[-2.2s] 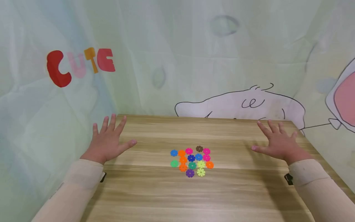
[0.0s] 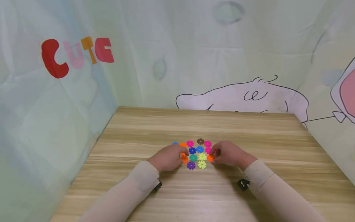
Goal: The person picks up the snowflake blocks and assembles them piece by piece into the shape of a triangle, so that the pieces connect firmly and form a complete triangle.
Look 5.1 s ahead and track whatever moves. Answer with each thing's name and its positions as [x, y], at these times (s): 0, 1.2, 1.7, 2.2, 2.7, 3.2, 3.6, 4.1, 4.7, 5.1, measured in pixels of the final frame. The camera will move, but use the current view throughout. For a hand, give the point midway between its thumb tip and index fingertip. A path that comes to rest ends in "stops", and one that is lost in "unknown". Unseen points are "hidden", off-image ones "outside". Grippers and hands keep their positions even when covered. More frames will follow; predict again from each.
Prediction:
orange snowflake block: [185, 160] [184, 162] [183, 151] [186, 143] [183, 140] [186, 143] [186, 145] [187, 146] [183, 143] [183, 143]
orange snowflake block: [211, 158] [211, 161] [213, 162] [205, 146] [199, 142] [196, 144] [196, 145] [196, 147] [190, 142] [190, 142]
left hand: [179, 158] [177, 160] [180, 155] [179, 143] [176, 140] [178, 143] [179, 145] [181, 148] [179, 143] [178, 144]
right hand: [205, 159] [206, 161] [205, 162] [196, 146] [192, 142] [188, 145] [188, 146] [188, 147] [191, 146] [196, 160]

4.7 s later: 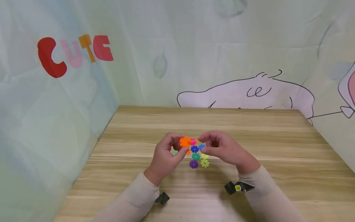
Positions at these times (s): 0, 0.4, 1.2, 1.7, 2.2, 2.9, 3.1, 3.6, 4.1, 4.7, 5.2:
orange snowflake block: [185, 142] [184, 142] [183, 142] [182, 140] [183, 140] [184, 141] [184, 141] [184, 143] [181, 145] [177, 148] [176, 148]
orange snowflake block: [191, 141] [191, 141] [192, 140] [191, 138] [191, 139] [192, 140] [192, 141] [192, 142] [189, 143] [184, 146] [183, 145]
pale yellow snowflake block: [205, 163] [205, 163] [206, 163] [202, 147] [201, 139] [202, 139] [202, 140] [201, 140] [197, 141] [192, 144] [191, 144]
right hand: [193, 145] [198, 159] [201, 164] [193, 149] [194, 138] [193, 138] [193, 138] [194, 139] [191, 139] [187, 143] [199, 136]

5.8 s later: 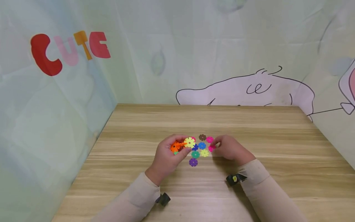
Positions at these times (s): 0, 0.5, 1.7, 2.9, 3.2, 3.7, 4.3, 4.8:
pink snowflake block: [211, 149] [214, 152] [199, 141] stops
purple snowflake block: [193, 162] [193, 162] [193, 162] [193, 162] [198, 165] [200, 164] [206, 138] [204, 138]
right hand: [206, 148] [207, 153] [192, 141] [187, 163] [191, 165] [194, 161] [200, 135] [198, 135]

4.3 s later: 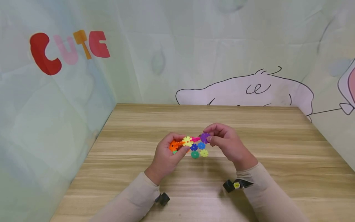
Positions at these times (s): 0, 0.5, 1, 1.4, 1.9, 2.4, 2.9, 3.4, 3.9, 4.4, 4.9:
orange snowflake block: [174, 146] [174, 146] [173, 145] [166, 137] [168, 129] [172, 127] [174, 129] [177, 131] [177, 131] [178, 132] [185, 136]
orange snowflake block: [180, 143] [181, 144] [179, 144] [174, 138] [174, 134] [174, 134] [176, 135] [178, 137] [178, 137] [179, 138] [184, 143]
pale yellow snowflake block: [187, 141] [188, 142] [186, 142] [182, 140] [179, 140] [177, 143] [178, 145] [180, 146] [180, 146] [181, 147] [184, 152]
pink snowflake block: [196, 139] [196, 140] [194, 141] [189, 142] [181, 148] [175, 150] [176, 153] [177, 155] [176, 155] [177, 156] hidden
purple snowflake block: [205, 138] [204, 138] [201, 139] [195, 144] [185, 154] [176, 157] [177, 159] [177, 161] [178, 161] [178, 162] [179, 166]
pale yellow snowflake block: [204, 153] [204, 153] [204, 153] [204, 153] [204, 153] [204, 153] [204, 153] [204, 157] [205, 159] [200, 148] [195, 138]
left hand: [181, 142] [182, 143] [180, 141] [167, 133] [164, 128] [167, 127] [170, 128] [172, 130] [172, 130] [174, 131] [179, 135]
right hand: [199, 135] [198, 135] [195, 137] [191, 142] [183, 154] [186, 144] [198, 149] [199, 157] [201, 158] [194, 148] [189, 137]

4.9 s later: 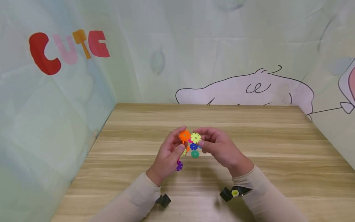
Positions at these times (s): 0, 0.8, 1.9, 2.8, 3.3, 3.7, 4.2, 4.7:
pale yellow snowflake block: [195, 138] [196, 139] [194, 140] [190, 137] stops
pink snowflake block: [209, 139] [209, 139] [209, 139] [209, 139] [210, 145] [212, 150] [206, 143] [200, 137]
right hand: [189, 137] [189, 137] [187, 140] [199, 138] [202, 146] [205, 150] [199, 143] [194, 135]

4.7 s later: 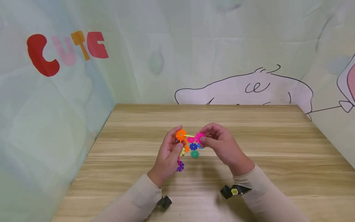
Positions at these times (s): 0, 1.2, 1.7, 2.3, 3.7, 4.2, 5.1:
pink snowflake block: [200, 138] [200, 139] [200, 140] [198, 137] [194, 133] stops
teal green snowflake block: [195, 154] [195, 154] [195, 154] [195, 154] [202, 161] [203, 134] [202, 134]
right hand: [193, 136] [193, 136] [194, 138] [194, 130] [194, 158] [197, 131] [196, 135]

